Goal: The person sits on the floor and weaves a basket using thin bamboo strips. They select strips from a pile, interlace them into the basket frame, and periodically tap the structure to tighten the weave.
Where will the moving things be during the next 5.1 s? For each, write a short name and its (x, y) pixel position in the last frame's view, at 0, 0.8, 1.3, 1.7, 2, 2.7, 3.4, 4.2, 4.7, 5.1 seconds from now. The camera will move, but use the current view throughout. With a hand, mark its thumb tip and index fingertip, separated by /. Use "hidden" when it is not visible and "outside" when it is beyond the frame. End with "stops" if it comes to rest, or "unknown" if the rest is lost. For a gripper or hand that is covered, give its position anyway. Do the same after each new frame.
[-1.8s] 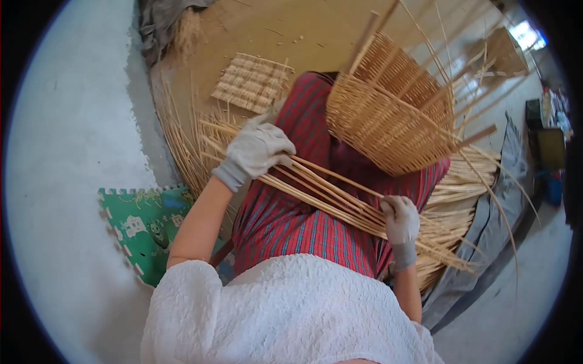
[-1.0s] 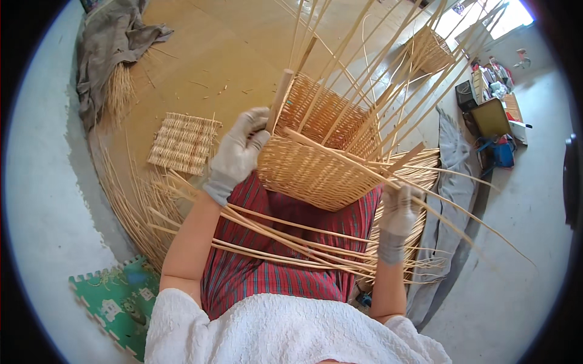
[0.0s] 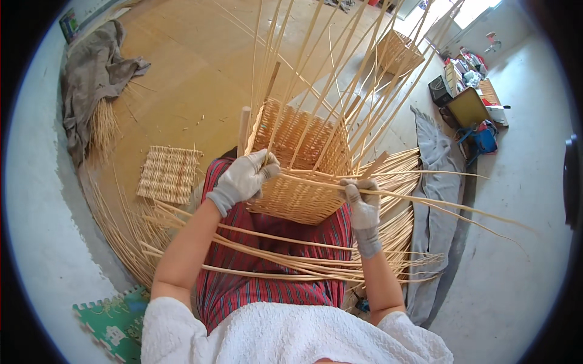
partly woven basket: (299, 164) (295, 163) (293, 168) (301, 173) (293, 166) (290, 167) (293, 177) (306, 164) (308, 164) (318, 162)
thin bamboo strip: (392, 194) (381, 176) (391, 180) (416, 195) (367, 127) (429, 199) (405, 187) stops
thin bamboo strip: hidden hidden hidden hidden hidden hidden (281, 229) (252, 307) (257, 296) (264, 290)
left hand: (277, 164)/(271, 166) (280, 164)/(268, 166) (286, 168)/(267, 168) (286, 155)/(272, 150) (323, 169)/(310, 170) (329, 169)/(315, 164) (246, 227)/(251, 215) (246, 170)/(240, 151) (249, 173)/(243, 153) (249, 134)/(257, 137)
right hand: (350, 185)/(355, 183) (373, 165)/(363, 158) (365, 185)/(351, 182) (362, 181)/(374, 176) (351, 149)/(355, 132) (382, 168)/(359, 179) (327, 235)/(329, 222) (195, 262)/(197, 249) (213, 266)/(221, 257) (229, 258)/(225, 251)

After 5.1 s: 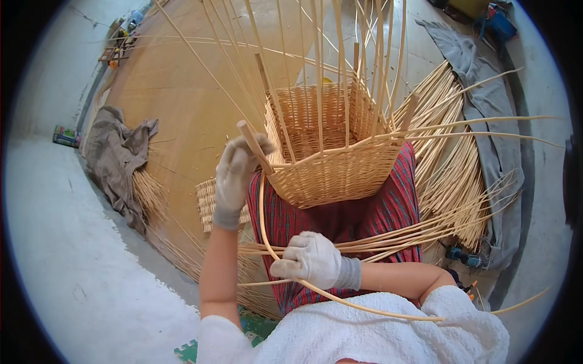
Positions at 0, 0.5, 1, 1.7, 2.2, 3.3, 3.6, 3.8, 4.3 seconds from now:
partly woven basket: (330, 146) (316, 152) (318, 149) (314, 154) (322, 152) (313, 159) (315, 155) (315, 158) (318, 163)
thin bamboo strip: (323, 294) (398, 153) (402, 116) (407, 143) (440, 135) (457, 136) (368, 42) (463, 91) (442, 90)
left hand: (249, 153)/(263, 148) (224, 152)/(266, 164) (287, 167)/(276, 159) (287, 154)/(271, 160) (316, 142)/(312, 151) (343, 137)/(334, 136) (354, 132)/(348, 141) (351, 140)/(348, 144) (369, 152)/(379, 122)
right hand: (282, 274)/(275, 269) (340, 157)/(352, 159) (321, 141)/(317, 113) (350, 171)/(344, 168) (401, 134)/(408, 131) (434, 129)/(440, 124) (374, 50)/(369, 28) (437, 88)/(442, 73) (437, 99)/(432, 89)

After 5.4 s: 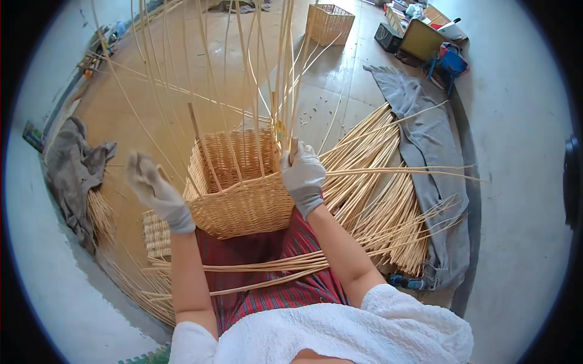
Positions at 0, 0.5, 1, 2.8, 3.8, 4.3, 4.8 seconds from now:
thin bamboo strip: (290, 100) (276, 82) (325, 85) hidden hidden hidden hidden
thin bamboo strip: hidden hidden hidden hidden hidden (284, 260) (257, 181)
left hand: (157, 160)/(149, 145) (271, 106)/(271, 108) (312, 94)/(312, 57) (163, 208)/(167, 188) (252, 190)/(239, 157) (244, 241)/(244, 231) (197, 221)/(199, 215)
right hand: (285, 154)/(294, 150) (278, 153)/(288, 151) (277, 158)/(286, 154) (294, 171)/(298, 161) (254, 129)/(259, 131) (292, 259)/(293, 255) (323, 202)/(325, 193)

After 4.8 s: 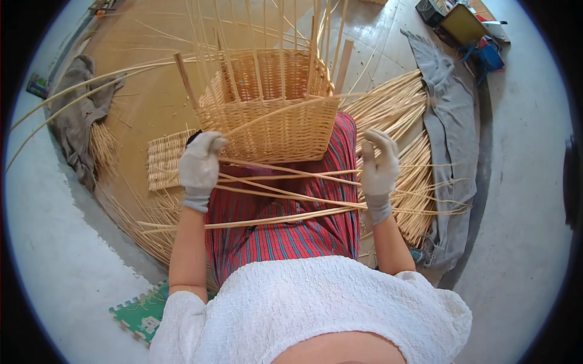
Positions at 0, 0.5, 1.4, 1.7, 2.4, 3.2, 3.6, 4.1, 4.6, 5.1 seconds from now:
thin bamboo strip: (291, 107) (406, 119) (368, 66) (365, 78) (415, 118) (357, 22) (350, 37) hidden hidden hidden
thin bamboo strip: hidden hidden hidden hidden hidden hidden hidden hidden (310, 172) (339, 163)
left hand: (216, 144)/(220, 137) (275, 113)/(276, 115) (317, 93)/(307, 102) (310, 90)/(301, 93) (334, 114)/(337, 76) (379, 34)/(384, 9) (190, 95)/(187, 86) (274, 118)/(279, 97) (267, 121)/(281, 99) (267, 164)/(269, 155)
right hand: (361, 142)/(364, 134) (416, 117)/(416, 112) (376, 57)/(378, 54) (369, 68)/(369, 67) (386, 119)/(363, 118) (318, 77)/(326, 81) (332, 94)/(334, 89) (297, 104)/(305, 106) (293, 106)/(298, 98) (290, 155)/(284, 143)

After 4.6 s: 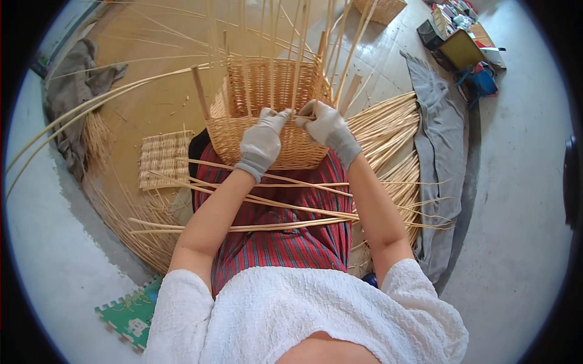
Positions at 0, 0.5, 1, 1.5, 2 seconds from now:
thin bamboo strip: (310, 185) (340, 178) (401, 147) (396, 144) (338, 29)
left hand: (274, 132)/(289, 111) (271, 173)/(274, 165) (269, 133)/(266, 105) (311, 121)/(297, 105) (302, 115)/(293, 114)
right hand: (300, 120)/(305, 113) (296, 168)/(291, 156) (382, 134)/(383, 135) (368, 132)/(370, 132) (310, 54)/(314, 28)

